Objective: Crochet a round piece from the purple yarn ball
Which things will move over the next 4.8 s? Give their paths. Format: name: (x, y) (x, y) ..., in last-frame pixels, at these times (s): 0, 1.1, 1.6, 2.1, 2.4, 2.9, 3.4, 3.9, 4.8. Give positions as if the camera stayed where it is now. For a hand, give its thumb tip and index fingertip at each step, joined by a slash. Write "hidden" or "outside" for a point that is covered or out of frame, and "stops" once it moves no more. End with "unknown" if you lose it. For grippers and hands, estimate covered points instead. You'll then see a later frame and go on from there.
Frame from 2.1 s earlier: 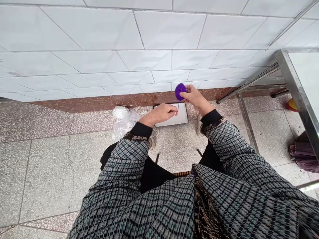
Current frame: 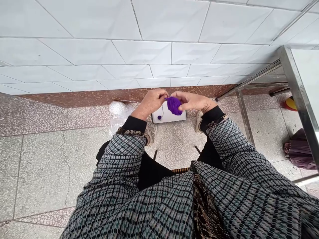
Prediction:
large purple yarn ball: (174, 106) (183, 96) (190, 73) (175, 88) (180, 83) (176, 104) (172, 88) (173, 94) (174, 96)
left hand: (166, 97)/(168, 100) (165, 86)/(167, 80) (171, 110)/(170, 115) (175, 97)/(178, 88) (175, 103)/(178, 104) (169, 94)/(172, 96) (171, 93)/(171, 85) (169, 100)/(172, 89) (169, 98)/(171, 101)
right hand: (176, 110)/(172, 100) (184, 98)/(176, 91) (187, 66)/(192, 72) (172, 88)/(173, 85) (177, 83)/(181, 79) (178, 107)/(172, 100) (171, 92)/(174, 83) (170, 96)/(170, 93) (174, 100)/(174, 94)

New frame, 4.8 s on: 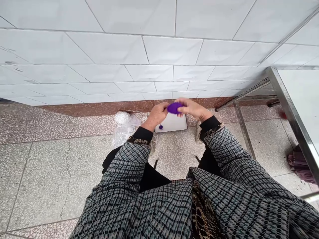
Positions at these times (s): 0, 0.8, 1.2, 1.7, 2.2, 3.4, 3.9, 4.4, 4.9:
large purple yarn ball: (174, 108) (180, 101) (183, 96) (176, 116) (178, 114) (183, 97) (184, 100) (176, 123) (179, 106)
left hand: (170, 109)/(172, 112) (176, 118)/(176, 122) (171, 111)/(171, 115) (168, 110)/(169, 114) (172, 115)/(173, 118) (174, 117)/(174, 121) (171, 113)/(169, 117) (171, 116)/(169, 119) (173, 117)/(171, 121)
right hand: (175, 111)/(175, 106) (177, 103)/(181, 100) (180, 101)/(180, 96) (179, 118)/(174, 112) (179, 117)/(178, 111) (180, 98)/(184, 94) (183, 104)/(181, 101) (180, 127)/(175, 122) (178, 111)/(178, 103)

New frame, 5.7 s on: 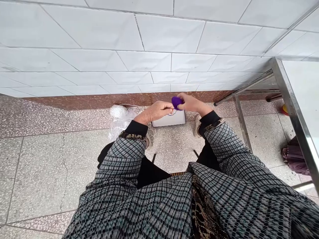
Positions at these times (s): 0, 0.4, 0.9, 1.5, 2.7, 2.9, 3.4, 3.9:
large purple yarn ball: (177, 103) (185, 95) (177, 114) (183, 113) (186, 99) (184, 103) (187, 105) (184, 102)
left hand: (171, 110)/(170, 115) (170, 108)/(167, 112) (169, 111)/(168, 114) (179, 112)/(178, 117) (179, 119)/(176, 123) (178, 117)/(173, 121) (175, 107)/(175, 111) (179, 115)/(178, 119)
right hand: (178, 108)/(177, 101) (184, 100)/(182, 95) (179, 119)/(175, 113) (184, 117)/(182, 110) (184, 104)/(185, 99) (185, 109)/(183, 100) (186, 111)/(184, 106) (184, 108)/(183, 99)

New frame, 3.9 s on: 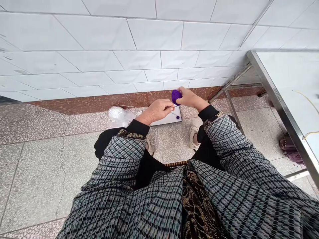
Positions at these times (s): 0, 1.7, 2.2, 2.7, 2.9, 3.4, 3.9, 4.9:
large purple yarn ball: (176, 97) (179, 108) (176, 121) (178, 97) (179, 91) (173, 103) (174, 108) (181, 84)
left hand: (172, 108)/(171, 112) (174, 98)/(172, 108) (175, 105)/(175, 107) (176, 101)/(172, 105) (174, 103)/(174, 106) (166, 95)/(167, 98) (169, 98)/(170, 101) (173, 105)/(173, 108)
right hand: (177, 103)/(176, 94) (183, 112)/(166, 96) (180, 124)/(178, 120) (178, 101)/(180, 97) (177, 95)/(179, 88) (176, 109)/(171, 98) (177, 112)/(172, 102) (177, 87)/(182, 84)

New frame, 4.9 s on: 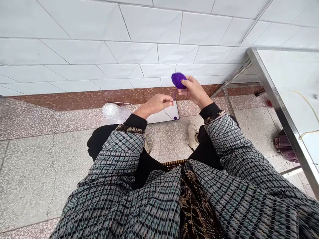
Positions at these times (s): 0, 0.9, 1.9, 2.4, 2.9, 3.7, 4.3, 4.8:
large purple yarn ball: (179, 80) (180, 86) (173, 98) (182, 81) (179, 90) (182, 84) (184, 81) (179, 96)
left hand: (171, 102)/(171, 105) (164, 101)/(164, 105) (169, 106)/(170, 109) (171, 106)/(171, 109) (166, 104)/(166, 108) (171, 111)/(171, 115) (170, 109)/(172, 113) unknown
right hand: (175, 84)/(180, 81) (175, 92)/(175, 87) (173, 103)/(172, 99) (176, 85)/(178, 82) (177, 97)/(174, 92) (176, 87)/(177, 84) (178, 83)/(178, 79) (176, 103)/(175, 96)

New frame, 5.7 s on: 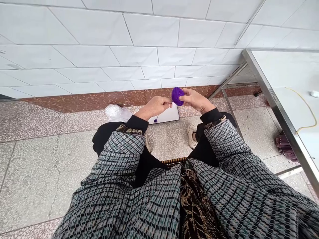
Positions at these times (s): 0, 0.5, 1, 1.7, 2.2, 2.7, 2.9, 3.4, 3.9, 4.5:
large purple yarn ball: (178, 96) (173, 115) (174, 107) (175, 97) (175, 100) (177, 94) (170, 109) (172, 108) (173, 111) (173, 113)
left hand: (170, 105)/(170, 108) (169, 105)/(170, 109) (169, 108)/(170, 112) (169, 107)/(168, 110) (167, 105)/(167, 109) (170, 108)/(171, 111) (165, 99)/(167, 102) (165, 100)/(167, 104) (166, 106)/(167, 110) (165, 105)/(166, 110)
right hand: (175, 101)/(175, 96) (176, 118)/(174, 112) unknown

